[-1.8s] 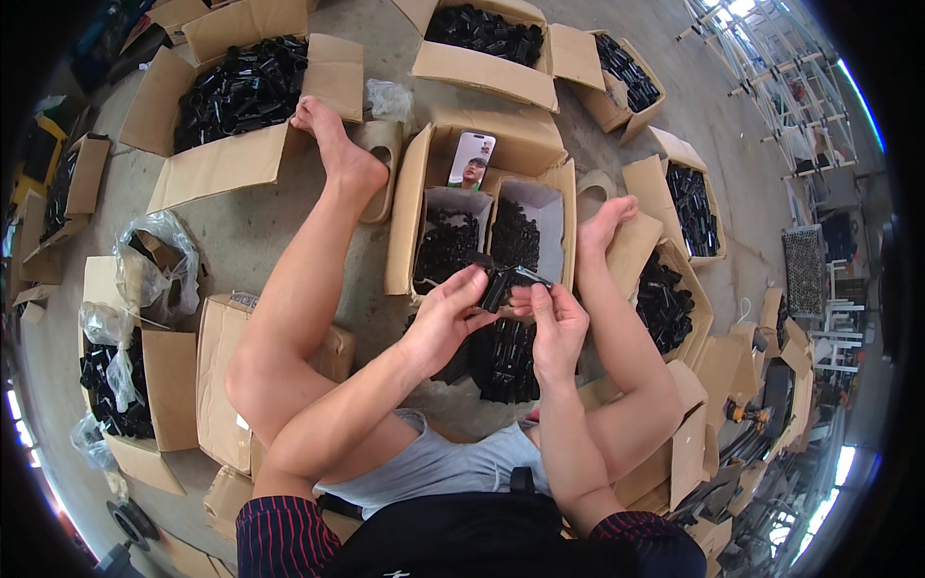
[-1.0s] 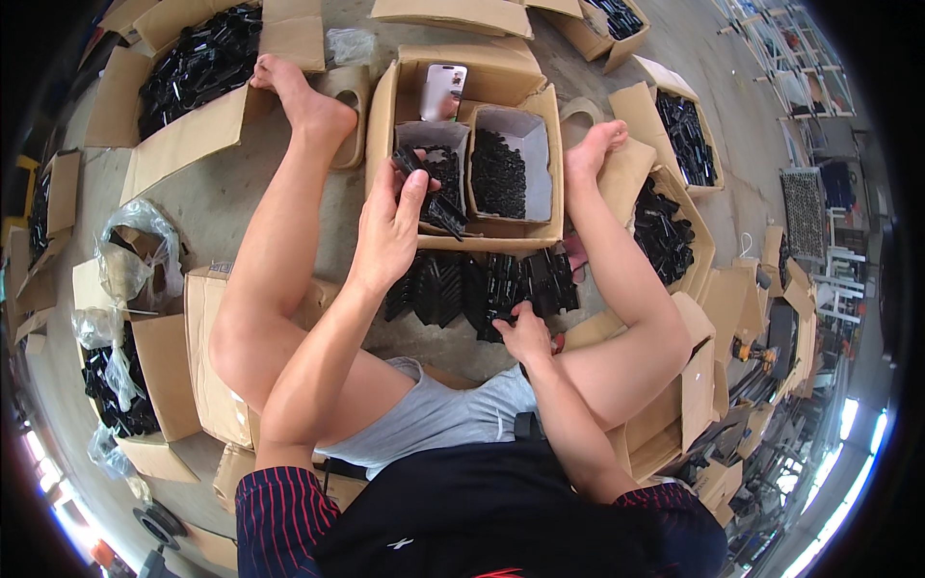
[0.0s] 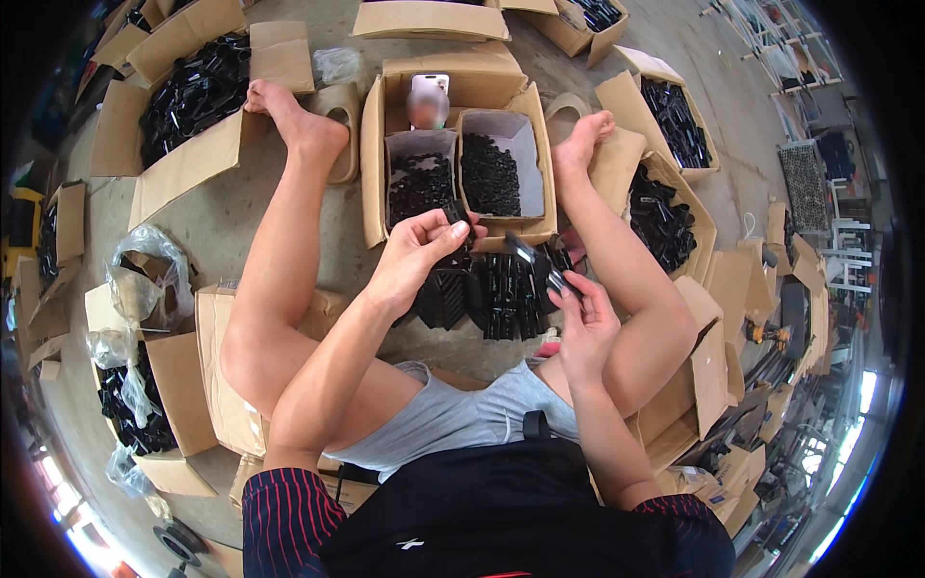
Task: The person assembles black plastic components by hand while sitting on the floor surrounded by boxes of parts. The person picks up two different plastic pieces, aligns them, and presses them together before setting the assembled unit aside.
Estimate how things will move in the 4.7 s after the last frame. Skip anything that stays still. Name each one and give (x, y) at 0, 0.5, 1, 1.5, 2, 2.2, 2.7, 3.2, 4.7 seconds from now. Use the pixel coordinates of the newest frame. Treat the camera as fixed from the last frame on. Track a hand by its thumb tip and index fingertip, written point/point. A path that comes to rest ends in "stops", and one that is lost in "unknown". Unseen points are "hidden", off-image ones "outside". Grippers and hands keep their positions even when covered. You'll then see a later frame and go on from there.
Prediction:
black pipe joint connector: (457, 221) (465, 220) (460, 222) (455, 217) (295, 165) (301, 162) (327, 162) stops
black clamp half: (539, 266) (510, 271) (503, 271) (493, 264) (308, 183) (316, 178) (338, 178) (332, 178) (339, 183)
left hand: (467, 228)/(475, 219) (457, 223)/(470, 217) (461, 229)/(470, 220) (456, 224)/(462, 214) (309, 181)/(286, 154) (315, 180)/(291, 148) (342, 184)/(318, 151) stops
right hand: (563, 296)/(564, 278) (514, 281)/(527, 277) (508, 282)/(519, 283) (502, 274)/(507, 270) (452, 169)/(449, 158) (433, 184)/(427, 182) (448, 212)/(446, 219) (432, 178)/(427, 180) (420, 197)/(410, 183)

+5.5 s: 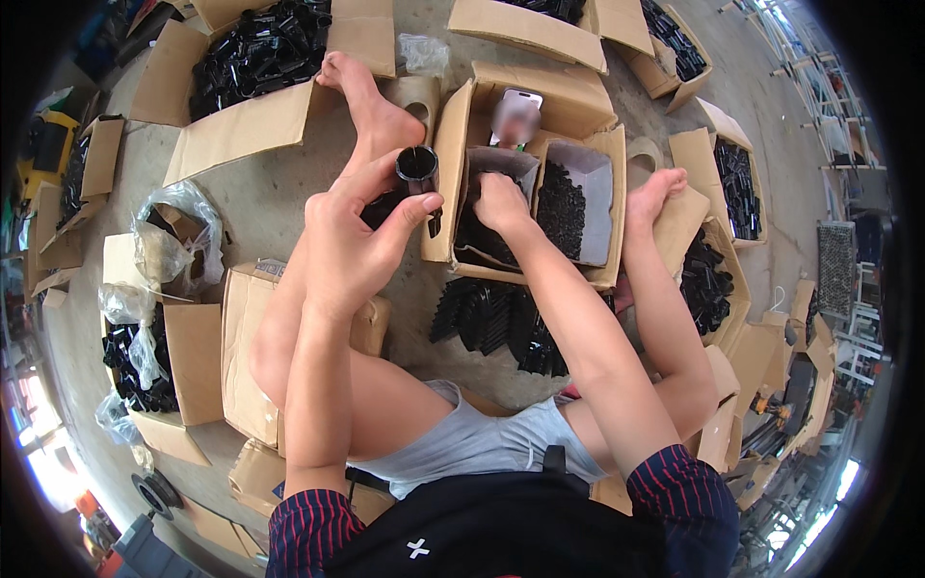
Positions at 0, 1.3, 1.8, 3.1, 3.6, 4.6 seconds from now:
black pipe joint connector: (413, 176) (490, 228) (489, 221) (489, 239) (491, 237) (508, 229)
black clamp half: (431, 202) (507, 272) (499, 248) (483, 268) (486, 267) (517, 257)
left hand: (430, 198)/(412, 163) (491, 228)/(496, 207) (498, 225)/(496, 212) (480, 226)/(498, 237) (487, 230)/(503, 236) (502, 233)/(497, 217)
right hand: (484, 200)/(481, 189) (522, 240)/(530, 230) (495, 251)/(509, 221) (551, 202)/(554, 195) (550, 203)/(551, 202) (528, 240)/(534, 236)

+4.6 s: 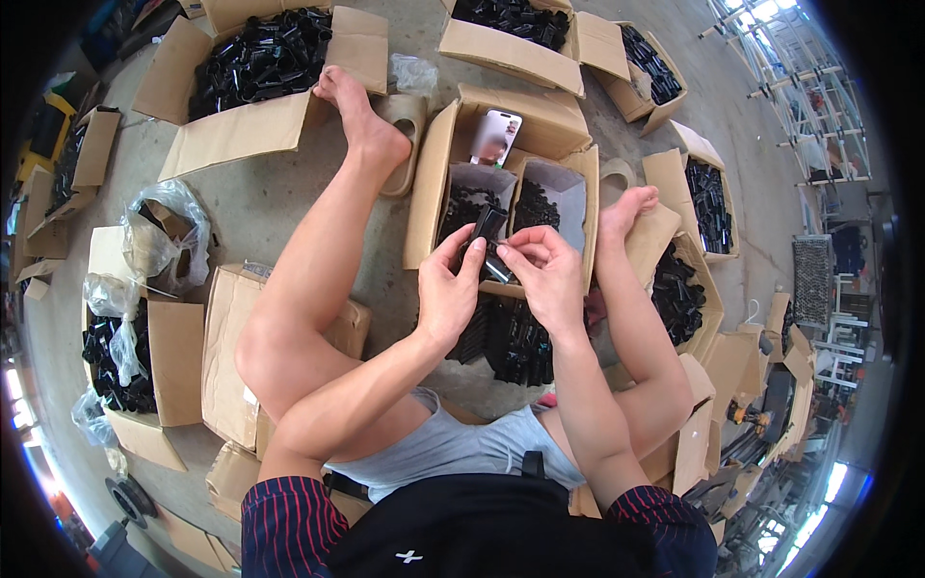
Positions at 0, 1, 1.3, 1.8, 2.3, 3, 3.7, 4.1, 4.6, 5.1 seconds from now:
black pipe joint connector: (486, 238) (493, 241) (496, 241) (495, 239) (502, 240) (500, 240) (500, 251) (504, 254) (536, 240) (527, 245)
black clamp half: (494, 264) (498, 264) (499, 266) (498, 266) (502, 265) (503, 266) (508, 268) (510, 267) (554, 243) (549, 249)
left hand: (481, 241)/(476, 228) (488, 250)/(482, 232) (489, 251)/(483, 234) (487, 251)/(482, 233) (491, 252)/(488, 234) (492, 252)/(488, 234) (487, 242)/(498, 236) (483, 234)/(525, 251) (523, 274)/(530, 229) (529, 278)/(538, 267)
right hand: (504, 248)/(511, 244) (504, 254)/(504, 256) (507, 250)/(508, 254) (506, 252)/(511, 256) (511, 251)/(511, 253) (509, 253)/(514, 248) (542, 251)/(517, 245) (537, 266)/(537, 258) (571, 252)/(575, 243) (570, 263)/(572, 256)

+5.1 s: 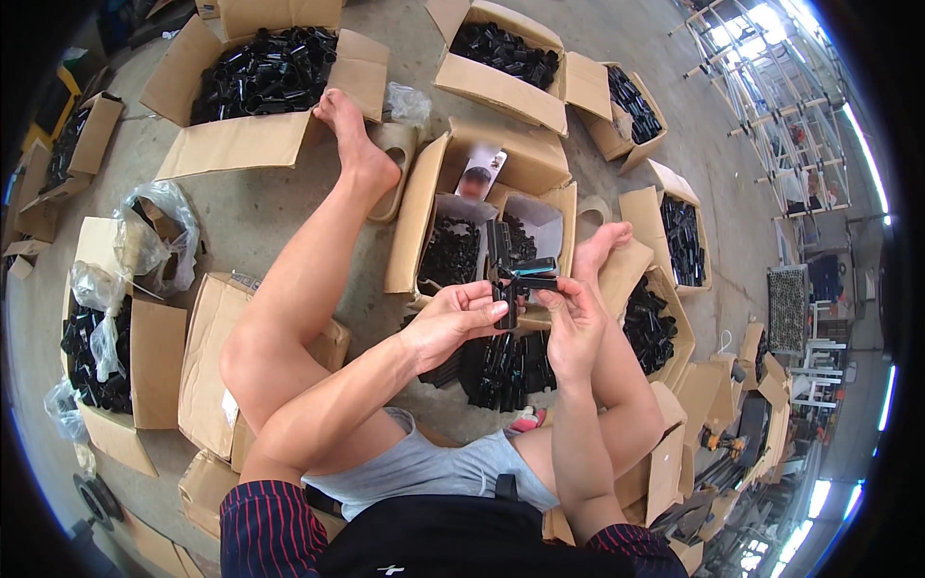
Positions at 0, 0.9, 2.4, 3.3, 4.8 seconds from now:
black pipe joint connector: (506, 273) (499, 286) (465, 266) (456, 258) (440, 206)
black clamp half: (526, 277) (517, 290) (483, 265) hidden (457, 200)
left hand: (507, 304)/(516, 294) (499, 315)/(504, 309) (431, 279)/(442, 246) (447, 285)/(455, 256) (429, 232)/(430, 231)
right hand: (545, 291)/(547, 285) (535, 304)/(535, 293) (512, 284)/(509, 270) (477, 272)/(476, 262) (498, 253)/(501, 241)

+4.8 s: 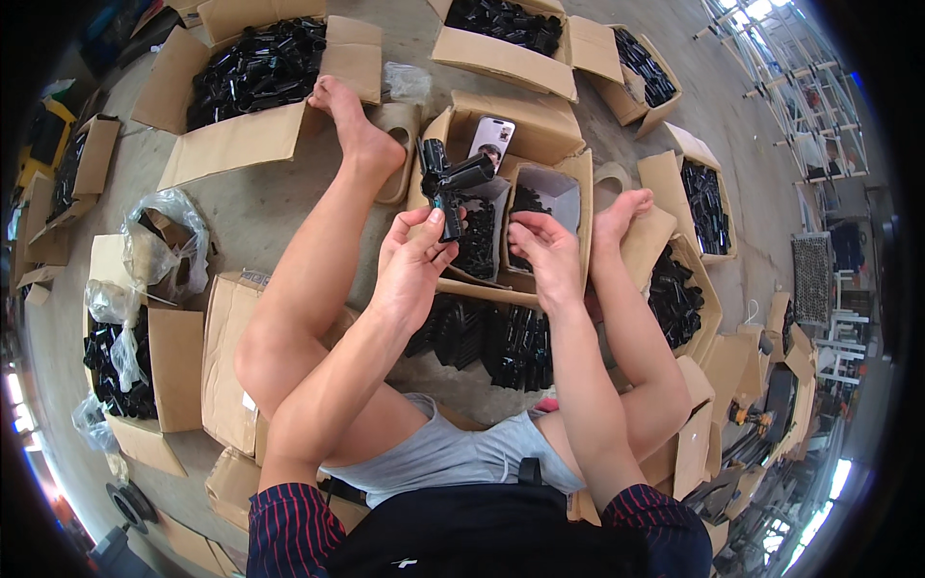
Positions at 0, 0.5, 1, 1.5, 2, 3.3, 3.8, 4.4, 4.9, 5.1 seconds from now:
black pipe joint connector: (447, 184) (461, 193) (466, 196) (470, 202) (476, 207) (476, 203) (499, 232) (499, 367) (508, 391) (508, 383)
black clamp half: (464, 176) (484, 192) (490, 197) (494, 203) (499, 208) (498, 205) (520, 236) (521, 369) (522, 392) (521, 384)
left hand: (436, 212)/(438, 211) (457, 230)/(443, 223) (463, 235)/(448, 226) (468, 240)/(452, 230) (471, 242)/(456, 232) (471, 242)/(455, 232) (489, 269)/(473, 258) (490, 398)/(478, 390) (488, 418)/(478, 408) (486, 414)/(474, 403)
right hand: (514, 229)/(516, 216) (476, 218)/(477, 216) (487, 226)/(484, 221) (490, 230)/(488, 227) (493, 233)/(492, 232) (488, 226)/(486, 235) (506, 261)/(503, 262) (516, 398)/(515, 385) (516, 420)/(509, 408) (509, 413)/(507, 403)

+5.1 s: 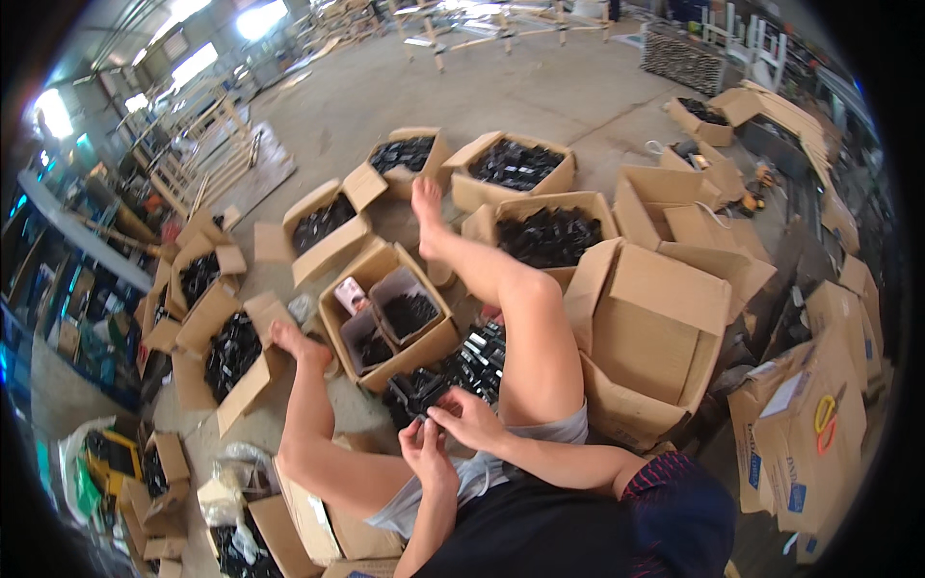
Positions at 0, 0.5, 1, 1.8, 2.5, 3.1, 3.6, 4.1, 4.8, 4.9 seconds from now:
black pipe joint connector: (419, 396) (408, 404) (410, 400) (415, 390) (409, 375) hidden hidden hidden hidden hidden
black clamp half: (429, 390) (419, 397) (422, 392) (427, 385) (421, 370) hidden hidden hidden hidden hidden
black bracket piece: hidden hidden hidden hidden hidden hidden (394, 401) (391, 416) (400, 380) (399, 380)
black bracket piece: hidden hidden hidden hidden hidden hidden (422, 402) (403, 400) (419, 364) (420, 362)
left hand: (427, 423)/(417, 423) (417, 427)/(408, 428) (420, 424)/(410, 426) (420, 414)/(409, 414) (417, 395)/(405, 393) (399, 398)/(397, 394) (393, 403)/(390, 392) (394, 421)/(384, 419) (402, 385)/(402, 382) (401, 383)/(401, 381)
right hand: (435, 411)/(438, 408) (423, 412)/(426, 413) (427, 411)/(429, 412) (426, 403)/(431, 401) (423, 376)/(427, 368) (513, 258)/(504, 263) (420, 400)/(426, 396) (404, 413)/(399, 394) (424, 358)/(421, 351) (425, 354)/(422, 350)

